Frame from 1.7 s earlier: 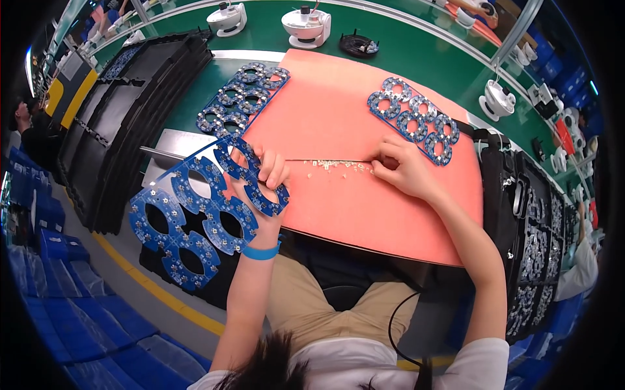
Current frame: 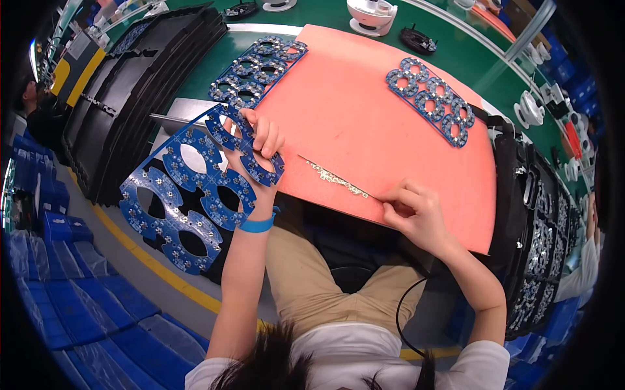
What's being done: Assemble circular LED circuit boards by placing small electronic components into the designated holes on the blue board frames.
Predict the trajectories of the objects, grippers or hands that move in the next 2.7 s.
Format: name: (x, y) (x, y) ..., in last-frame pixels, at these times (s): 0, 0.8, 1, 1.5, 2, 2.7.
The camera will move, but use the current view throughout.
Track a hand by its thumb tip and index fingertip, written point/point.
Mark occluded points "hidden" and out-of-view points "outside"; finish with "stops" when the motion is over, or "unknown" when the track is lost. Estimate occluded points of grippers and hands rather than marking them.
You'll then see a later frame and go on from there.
thin circuit board edge strip: (340, 178) (335, 183) (334, 184) (335, 188) stops
blue circuit board panel with rings: (198, 185) (198, 187) (195, 188) (195, 190) (194, 193) (193, 197)
small pale circuit board scraps: (337, 180) (330, 185) (331, 186) (331, 190) stops
left hand: (228, 116)/(252, 120) (232, 113)/(254, 118) (228, 115)/(251, 122) (230, 118)/(253, 124) (229, 122)/(255, 128) (232, 124)/(258, 135)
right hand: (390, 205)/(383, 197) (386, 210)/(380, 202) (385, 213)/(379, 204) (386, 217)/(379, 208) unknown

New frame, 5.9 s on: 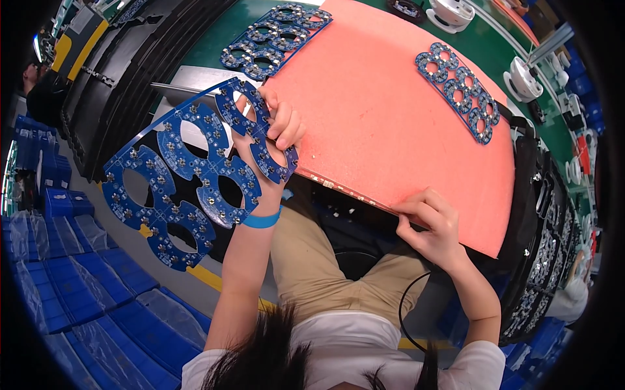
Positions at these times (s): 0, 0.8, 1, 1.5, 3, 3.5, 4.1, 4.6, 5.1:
thin circuit board edge strip: (347, 189) (345, 194) (343, 218) hidden hidden hidden hidden hidden hidden
blue circuit board panel with rings: (195, 172) (196, 171) (196, 171) (199, 173) (320, 27) (167, 47) (169, 54) (172, 52) (177, 60)
right hand: (405, 216)/(398, 208) (406, 219)/(399, 212) (399, 238)/(393, 229) (359, 191)/(354, 178) (362, 109)/(355, 98) (186, 26)/(189, 16) (178, 31)/(184, 21) (187, 29)/(193, 22) (176, 29)/(180, 16)

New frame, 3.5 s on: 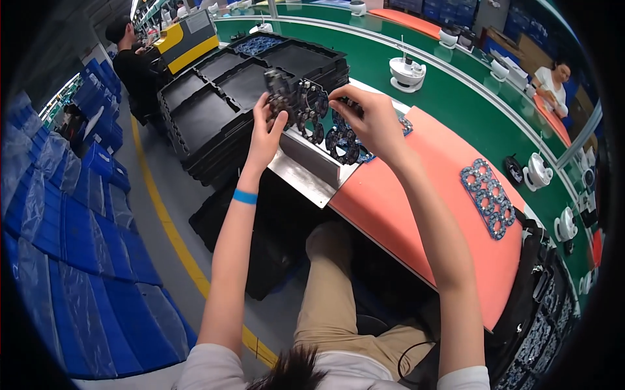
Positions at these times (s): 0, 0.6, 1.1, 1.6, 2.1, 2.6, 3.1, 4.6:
blue circuit board panel with rings: (312, 112) (307, 116) (310, 115) (308, 121) (376, 148) (409, 188) (419, 184) (419, 184)
blue two-ring circuit board piece: hidden hidden hidden hidden (306, 114) (304, 126) stops
thin circuit board edge strip: hidden hidden hidden hidden hidden (285, 137) (260, 217) hidden
left hand: (282, 112)/(269, 95) (285, 115)/(271, 101) (286, 113)/(274, 99) (287, 116)/(278, 102) (298, 121)/(290, 112) (280, 124)/(277, 115) (239, 241)/(241, 237) (372, 268)/(377, 264)
right hand: (334, 106)/(336, 100) (323, 105)/(327, 98) (329, 106)/(332, 102) (315, 99)/(320, 90) (377, 114)/(383, 120) (400, 170)/(402, 160) (367, 188)/(364, 182) (426, 244)/(426, 226)

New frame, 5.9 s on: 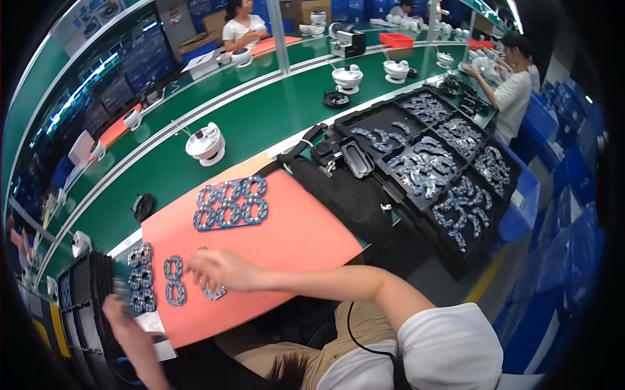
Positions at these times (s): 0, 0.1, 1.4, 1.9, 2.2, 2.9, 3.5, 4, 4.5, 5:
blue two-ring circuit board piece: (121, 292) (211, 306) (337, 308) (320, 301) (310, 297) (306, 275) (314, 265) (327, 253) (374, 125) hidden
left hand: (119, 307)/(115, 297) (212, 316)/(208, 303) (336, 317)/(330, 318) (337, 305)/(321, 285) (329, 302)/(306, 281) (329, 276)/(299, 263) (319, 264)/(310, 241) (332, 258)/(314, 245) (308, 257)/(292, 241) (227, 300)/(212, 295)
right hand: (190, 261)/(192, 275) (215, 287)/(232, 294) (346, 288)/(343, 303) (400, 140)/(410, 131) (388, 115)/(400, 112) (350, 252)/(341, 242) (379, 117)/(381, 113) (350, 211)/(344, 206) (379, 128)/(380, 124) (369, 132)/(371, 130)

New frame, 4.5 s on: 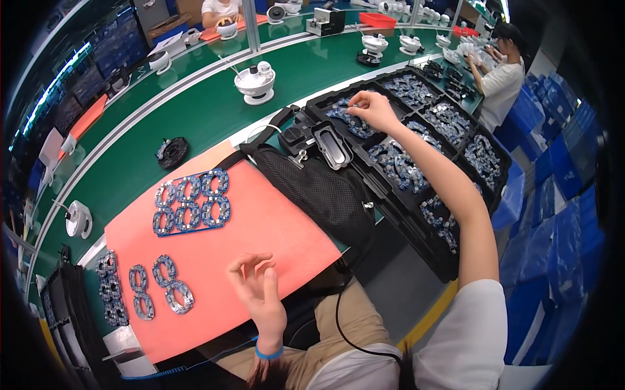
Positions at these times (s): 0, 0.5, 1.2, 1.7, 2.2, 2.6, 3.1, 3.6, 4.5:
blue two-ring circuit board piece: (172, 284) (172, 284) (190, 286) (247, 316) (318, 325) (306, 295) (329, 276) (294, 270) (291, 265)
left hand: (272, 269)/(252, 253) (192, 318)/(176, 314) (202, 294)/(165, 276) (279, 311)/(237, 282) (329, 330)/(325, 324) (319, 299)/(314, 302) (338, 285)/(337, 276) (310, 281)/(290, 257) (306, 267)/(281, 250)
right hand: (349, 111)/(351, 106) (339, 114)/(340, 113) (170, 263)/(184, 258) (234, 258)/(258, 276) (342, 197)/(348, 215) (378, 106)/(382, 104) (339, 252)/(322, 246) (398, 91)/(404, 88) (368, 123)/(370, 126)

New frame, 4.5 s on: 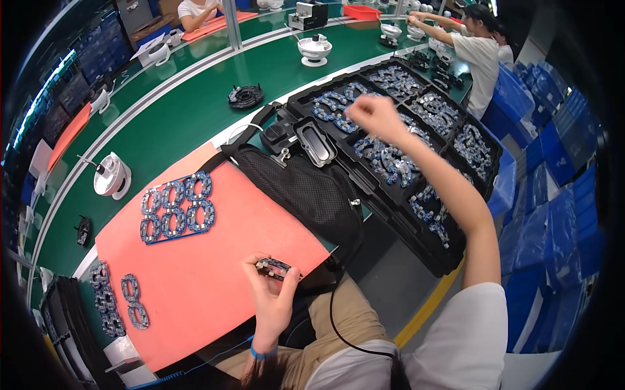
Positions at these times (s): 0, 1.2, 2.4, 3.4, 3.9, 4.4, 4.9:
blue two-ring circuit board piece: (277, 269) (271, 267) (329, 101) hidden hidden hidden hidden
blue two-ring circuit board piece: (135, 300) (135, 300) (135, 300) (135, 300) (135, 300) (153, 303) (249, 346)
left hand: (294, 270)/(267, 253) (279, 276)/(256, 233) (255, 263)/(232, 245) (201, 294)/(197, 288) (177, 301)/(155, 299) (167, 307)/(128, 297) (270, 378)/(194, 331)
right hand: (352, 117)/(354, 120) (345, 120)/(349, 116) (326, 104)/(333, 99) (299, 101)/(299, 99) (149, 259)/(147, 251) (124, 288)/(143, 286) (224, 307)/(229, 330)

